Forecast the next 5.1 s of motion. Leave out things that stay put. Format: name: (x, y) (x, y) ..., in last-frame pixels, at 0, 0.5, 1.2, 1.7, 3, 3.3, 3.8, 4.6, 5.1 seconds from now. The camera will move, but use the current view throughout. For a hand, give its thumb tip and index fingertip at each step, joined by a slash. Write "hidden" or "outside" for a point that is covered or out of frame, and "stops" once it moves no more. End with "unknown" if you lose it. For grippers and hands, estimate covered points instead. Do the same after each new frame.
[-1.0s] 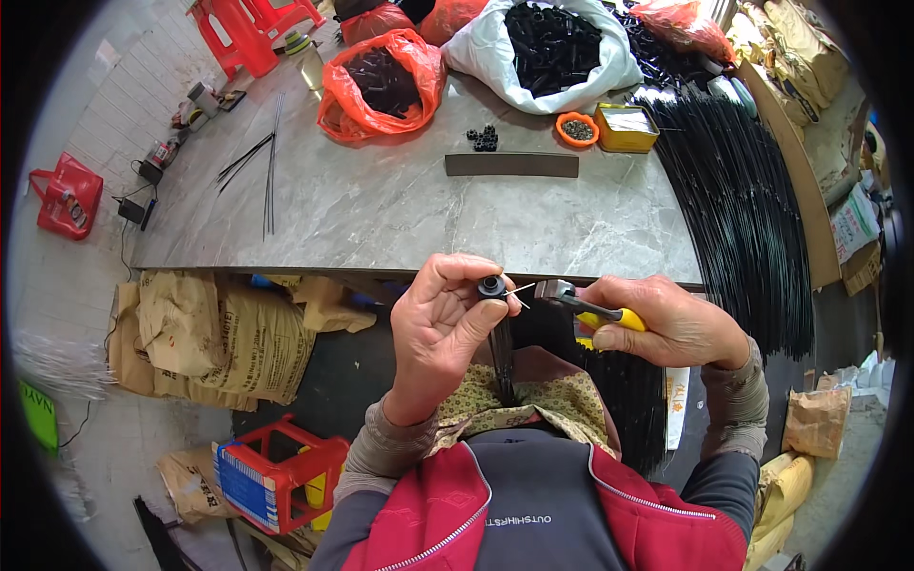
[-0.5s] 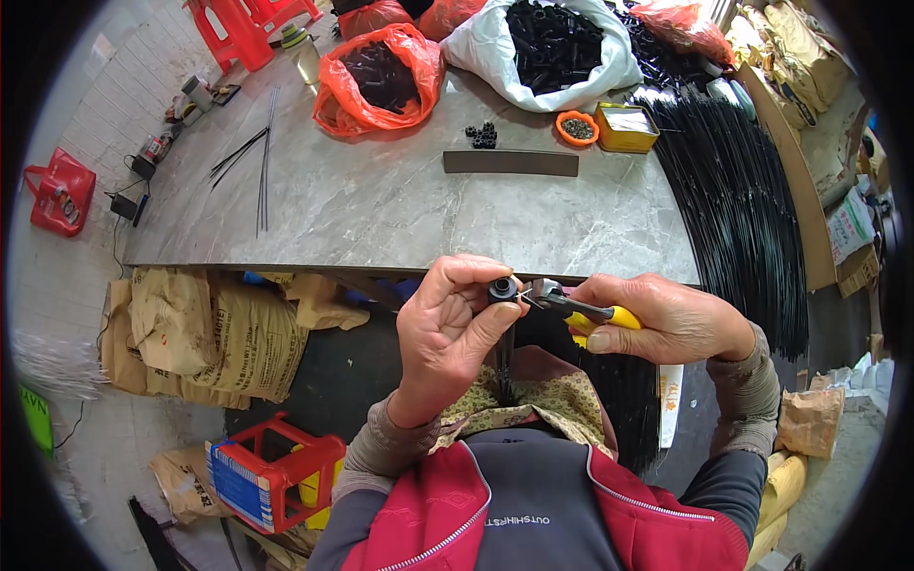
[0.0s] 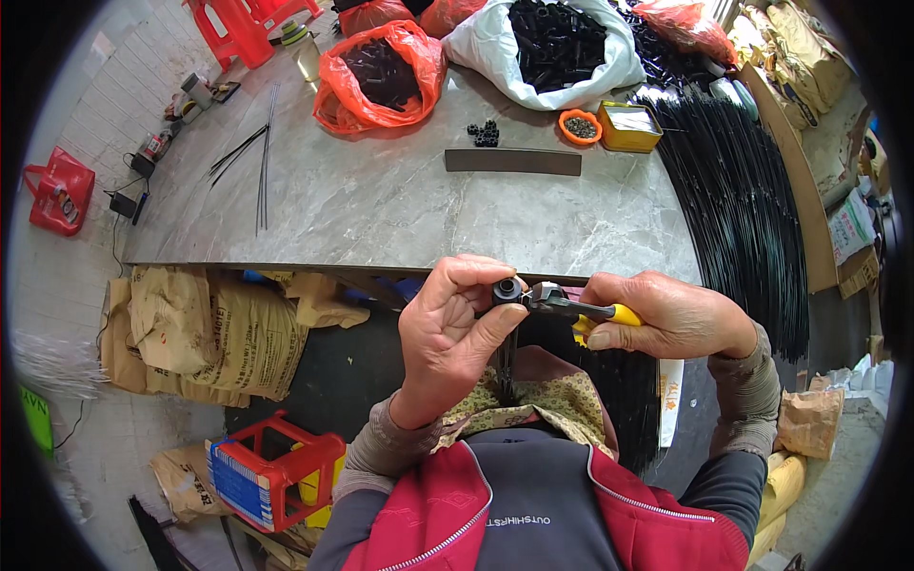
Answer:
yellow-handled pliers: (574, 307) (570, 298) (572, 303) (578, 314) (589, 324) (575, 292) (580, 303) (574, 317) (580, 323)
black umbrella rib bundle with wired hub: (507, 291) (502, 290) (505, 295) (518, 298) (540, 299) (518, 279) (525, 283) (517, 288) (534, 293)
left hand: (521, 314)/(507, 274) (515, 308)/(499, 273) (522, 318)/(504, 279) (531, 321)/(517, 280) (547, 321)/(538, 279) (530, 300)/(519, 262) (536, 305)/(525, 268) (526, 312)/(520, 272) (540, 313)/(535, 274)
right hand: (591, 347)/(591, 318) (597, 327)/(599, 268) (618, 308)/(617, 261) (600, 363)/(591, 317) (615, 404)/(619, 366) (614, 318)/(618, 271) (622, 342)/(598, 270) (589, 359)/(567, 307) (604, 400)/(589, 373)

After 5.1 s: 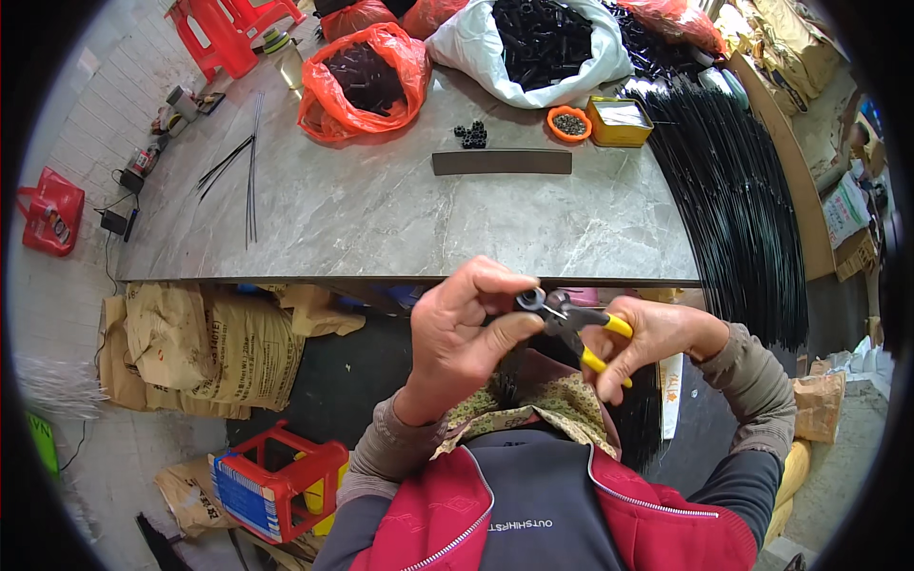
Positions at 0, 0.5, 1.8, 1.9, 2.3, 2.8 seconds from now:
yellow-handled pliers: (577, 325) (576, 311) (567, 312) (561, 307) (557, 307) (553, 303)
black umbrella rib bundle with wired hub: (528, 300) (517, 286) (505, 287) stops
left hand: (535, 320)/(528, 281) (526, 308)/(517, 271) (513, 308)/(504, 270) (509, 307)/(498, 270) (509, 313)/(501, 274) (512, 315)/(501, 276)
right hand: (604, 403)/(588, 375) (596, 348)/(596, 288) (570, 351)/(562, 308) (569, 344)/(560, 299) (574, 334)/(568, 274) (591, 320)/(574, 263)

